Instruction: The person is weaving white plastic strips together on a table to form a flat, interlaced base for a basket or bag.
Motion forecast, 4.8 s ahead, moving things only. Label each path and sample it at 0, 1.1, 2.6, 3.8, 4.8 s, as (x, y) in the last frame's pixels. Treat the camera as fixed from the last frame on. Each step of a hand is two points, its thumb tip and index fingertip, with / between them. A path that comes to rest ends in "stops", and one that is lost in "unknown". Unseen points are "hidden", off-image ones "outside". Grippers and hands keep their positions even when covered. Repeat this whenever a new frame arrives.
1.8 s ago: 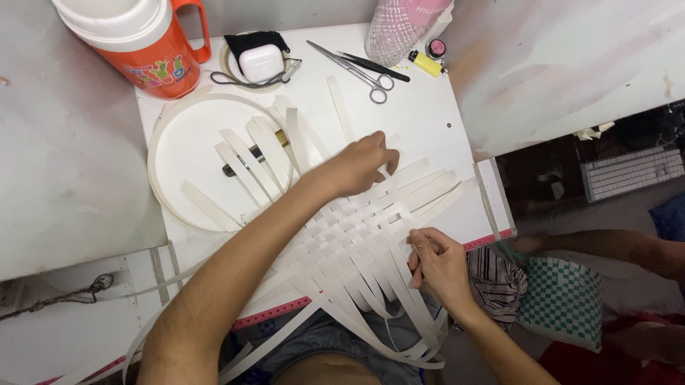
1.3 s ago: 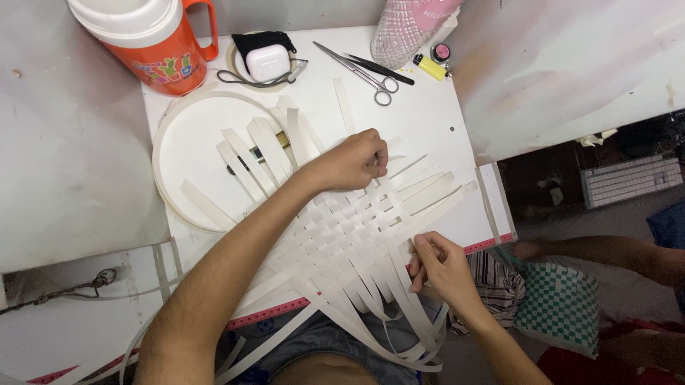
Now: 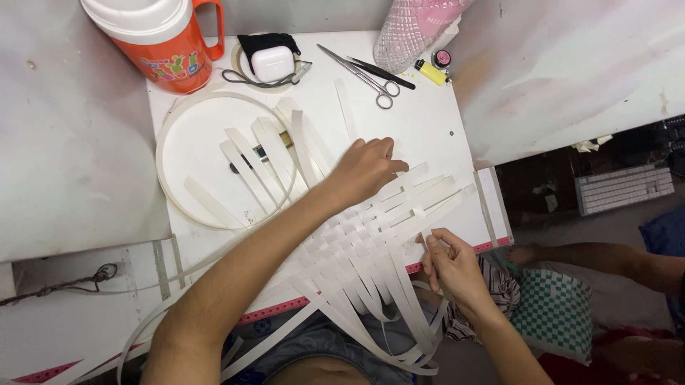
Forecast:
woven base of white plastic strips: (345, 230) (343, 233) (346, 236) (334, 237) (332, 243)
left hand: (391, 174)/(403, 170) (363, 146)/(375, 145) (373, 160)/(382, 154) (327, 191)/(346, 167) (340, 188)/(341, 182)
right hand: (431, 235)/(417, 241) (425, 237)/(417, 251) (417, 228)/(417, 248) (408, 254)/(399, 266) (397, 255)/(402, 257)

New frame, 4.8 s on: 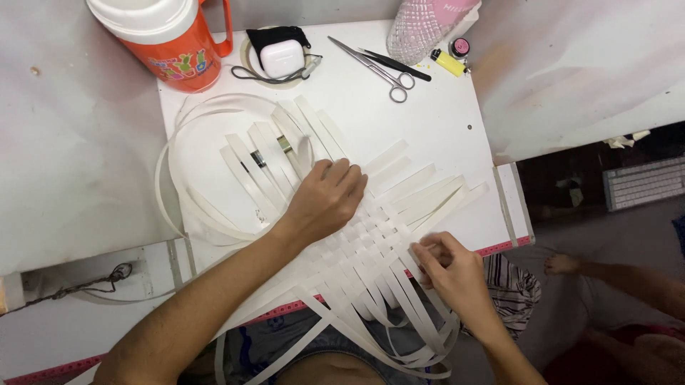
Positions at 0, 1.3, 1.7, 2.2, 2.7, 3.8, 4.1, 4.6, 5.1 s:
woven base of white plastic strips: (348, 237) (360, 231) (359, 234) (359, 233) (360, 235) (367, 232) stops
left hand: (357, 182)/(358, 175) (401, 259)/(411, 218) (404, 276)/(411, 224) (402, 276)/(411, 223) (401, 277)/(415, 228) (405, 284)/(430, 247) (405, 282)/(430, 247) (408, 283)/(433, 249) (409, 287)/(435, 253)
right hand: (415, 252)/(419, 253) (418, 260)/(426, 233) (468, 244)/(479, 222) (417, 255)/(415, 226) (463, 234)/(468, 216) (485, 226)/(488, 213) (488, 218)/(493, 210) (466, 216)/(466, 201) (492, 208)/(492, 199)

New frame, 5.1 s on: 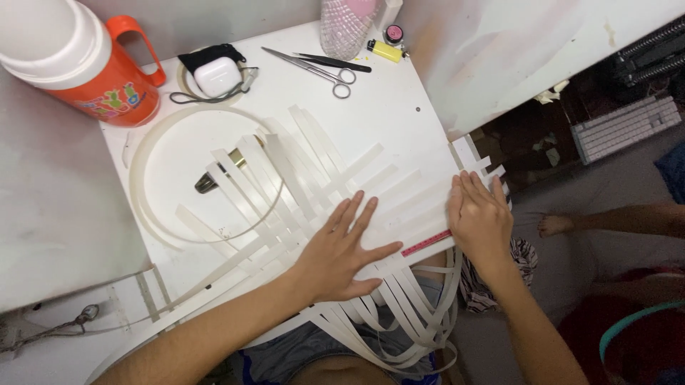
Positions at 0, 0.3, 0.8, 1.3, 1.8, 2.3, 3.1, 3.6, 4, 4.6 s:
woven base of white plastic strips: (337, 237) (338, 233) (340, 234) (339, 232) (339, 232) (341, 234) (341, 235) (340, 233) (350, 234) (369, 235)
left hand: (380, 282)/(402, 244) (384, 281)/(403, 245) (385, 282)/(410, 246) (385, 278)/(408, 244) (383, 275)/(406, 245) (383, 276)/(408, 246) (387, 273)/(411, 242) (386, 268)/(409, 241) (389, 258)/(403, 234) (446, 284)/(450, 265)
right hand: (456, 187)/(457, 178) (391, 216)/(389, 191) (452, 186)/(450, 174) (456, 176)/(455, 170) (403, 187)/(408, 168) (443, 179)/(456, 158) (440, 171)/(431, 151) (456, 171)/(466, 146) (433, 219)/(427, 198) (407, 265)/(408, 260)

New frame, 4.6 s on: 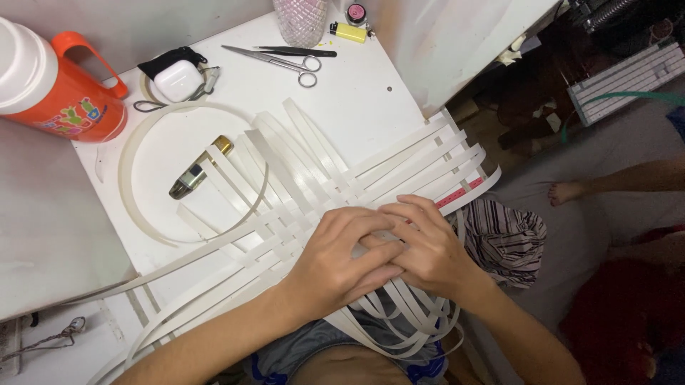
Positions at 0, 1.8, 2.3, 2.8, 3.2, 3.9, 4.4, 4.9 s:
woven base of white plastic strips: (337, 225) (320, 239) (316, 237) (315, 246) (304, 242) stops
left hand: (405, 267)/(406, 247) (285, 350)/(271, 341) (261, 319)/(280, 299) (268, 313)/(259, 288) (266, 311)/(254, 297) (282, 314)/(259, 287) (281, 308)/(257, 286) (286, 311)/(255, 285)
right hand: (371, 251)/(373, 247) (458, 346)/(452, 342) unknown

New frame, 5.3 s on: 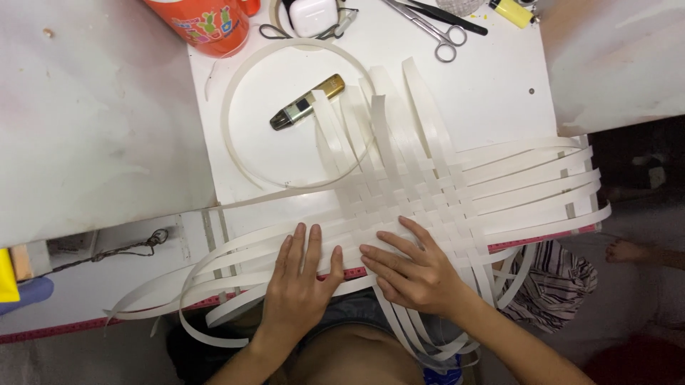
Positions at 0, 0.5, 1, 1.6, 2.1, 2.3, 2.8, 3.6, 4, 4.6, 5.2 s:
woven base of white plastic strips: (413, 217) (412, 215) (405, 219) (399, 215) (398, 213) (400, 212) (403, 209) (408, 214) (417, 215) (406, 213) (412, 213)
left hand: (333, 269)/(339, 248) (359, 289)/(338, 242) (358, 283)/(356, 240) (391, 256)/(377, 218) (456, 249)/(483, 216) (454, 248)/(481, 218) (451, 252)/(478, 224) (454, 253)/(481, 225) (458, 258)/(483, 228) (461, 266)/(483, 228) (444, 264)/(469, 233)
right hand: (378, 273)/(364, 260) (409, 260)/(401, 240) (453, 233)/(456, 210) (445, 238)/(451, 208) (489, 206)/(488, 179) (491, 201)/(489, 173) (495, 201)/(492, 173) (507, 254)/(529, 231) (545, 244)/(545, 235) (558, 242)/(559, 234) (564, 230)/(565, 205)

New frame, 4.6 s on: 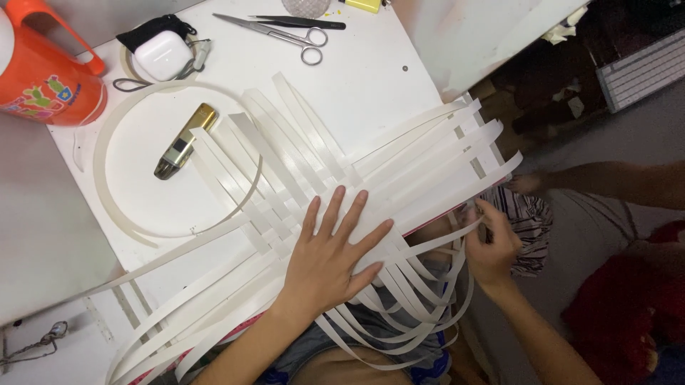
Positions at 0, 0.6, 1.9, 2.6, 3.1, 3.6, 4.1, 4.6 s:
woven base of white plastic strips: (321, 227) (324, 226) (290, 225) (268, 232) (255, 240) (255, 254) (236, 293) (268, 238)
left hand: (382, 265)/(391, 220) (365, 268)/(375, 231) (249, 294)/(261, 268) (247, 307)/(252, 274) (228, 311)/(240, 280) outside/(141, 347) outside (96, 358)/(94, 308)
right hand: (478, 209)/(474, 201) (475, 197)/(465, 173) (383, 241)/(374, 209) (155, 150)/(112, 128) (117, 140)/(80, 124) (459, 151)/(447, 134) (540, 97)/(558, 85) (431, 169)/(434, 143)

